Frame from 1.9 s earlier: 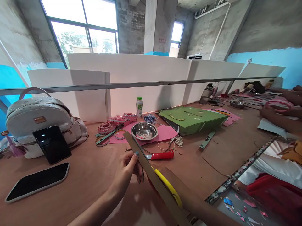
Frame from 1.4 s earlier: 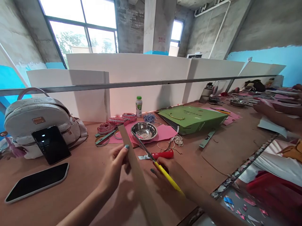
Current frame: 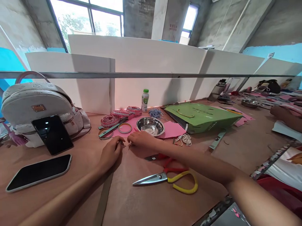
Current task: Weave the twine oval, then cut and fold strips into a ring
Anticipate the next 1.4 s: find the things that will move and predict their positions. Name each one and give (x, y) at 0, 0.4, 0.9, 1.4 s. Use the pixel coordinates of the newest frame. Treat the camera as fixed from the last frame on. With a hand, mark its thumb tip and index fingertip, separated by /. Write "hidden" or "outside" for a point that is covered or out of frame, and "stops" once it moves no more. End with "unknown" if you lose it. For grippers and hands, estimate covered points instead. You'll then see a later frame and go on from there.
right hand: (133, 145)/(131, 144) (141, 136)/(140, 136) (159, 143)/(158, 144) (249, 218)/outside

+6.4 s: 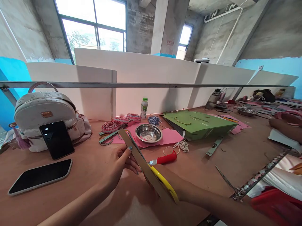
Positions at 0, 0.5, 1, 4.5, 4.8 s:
scissors with red and yellow handles: (153, 170) (152, 169) (151, 169) (145, 167) (145, 166)
left hand: (134, 146)/(135, 154) (134, 147)/(134, 155) (128, 140)/(128, 151) (130, 146)/(126, 164) (131, 146)/(126, 163)
right hand: (149, 195)/(153, 186) (148, 193)/(153, 186) (151, 197)/(154, 189) (142, 184)/(141, 177) (141, 179)/(144, 178)

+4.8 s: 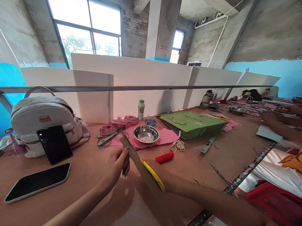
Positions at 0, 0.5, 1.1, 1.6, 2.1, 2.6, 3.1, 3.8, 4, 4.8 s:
long brown cardboard strip: (141, 169) (116, 171) (103, 186) (99, 184) (98, 184) (99, 186) (106, 183) (129, 135) (122, 141) (118, 156)
scissors with red and yellow handles: (143, 163) (159, 163) (151, 174) stops
left hand: (129, 146)/(125, 163) (109, 134)/(108, 141) (126, 147)/(123, 151) (117, 144)/(115, 146) (117, 143)/(115, 146) (119, 144)/(117, 147) (122, 146)/(124, 148) (129, 156)/(131, 141) (130, 158)/(133, 145) (130, 155)/(131, 152)
right hand: (140, 177)/(143, 176) (160, 166)/(162, 165) (159, 172)/(156, 170) (127, 155)/(125, 157) (138, 159)/(133, 162) (150, 197)/(143, 198) (130, 148)/(123, 140) (145, 153)/(148, 152) (146, 161)/(147, 157) (150, 153)/(149, 150)

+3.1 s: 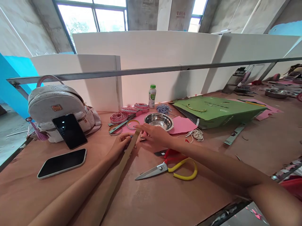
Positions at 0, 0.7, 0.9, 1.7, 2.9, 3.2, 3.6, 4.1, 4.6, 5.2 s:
long brown cardboard strip: (120, 171) (141, 125) (134, 130) (131, 145) (134, 150) (134, 150) (135, 150) (137, 151) (137, 151) (135, 147)
left hand: (134, 136)/(136, 137) (142, 146)/(143, 131) (143, 149)/(146, 135) (143, 146)/(143, 142) (131, 136)/(133, 143) (131, 136)/(131, 144) (132, 137)/(130, 146) (134, 137)/(132, 148) (134, 137)/(132, 147) (132, 135)/(130, 145)
right hand: (142, 138)/(135, 130) (159, 144)/(162, 142) (160, 151)/(161, 147) (165, 144)/(163, 140) (161, 163)/(158, 164) (161, 161)/(158, 164) (161, 161)/(158, 164) (161, 161)/(158, 164) (162, 161)/(158, 164) (162, 158)/(159, 161)

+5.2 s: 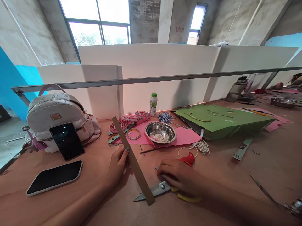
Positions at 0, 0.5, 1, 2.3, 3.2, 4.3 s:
long brown cardboard strip: (133, 161) (126, 148) (125, 148) (122, 163) (125, 163) (126, 163)
scissors with red and yellow handles: (168, 186) (169, 186) (202, 164) (172, 161) (174, 167) (173, 167)
left hand: (130, 148)/(129, 158) (129, 145)/(127, 150) (132, 147)/(133, 151) (142, 163)/(144, 162) (143, 165)/(144, 166) (143, 165)/(143, 167)
right hand: (163, 174)/(160, 178) (191, 186)/(184, 182) (191, 167)/(195, 162) (171, 166)/(177, 155) (172, 169)/(178, 164) (171, 170)/(178, 165)

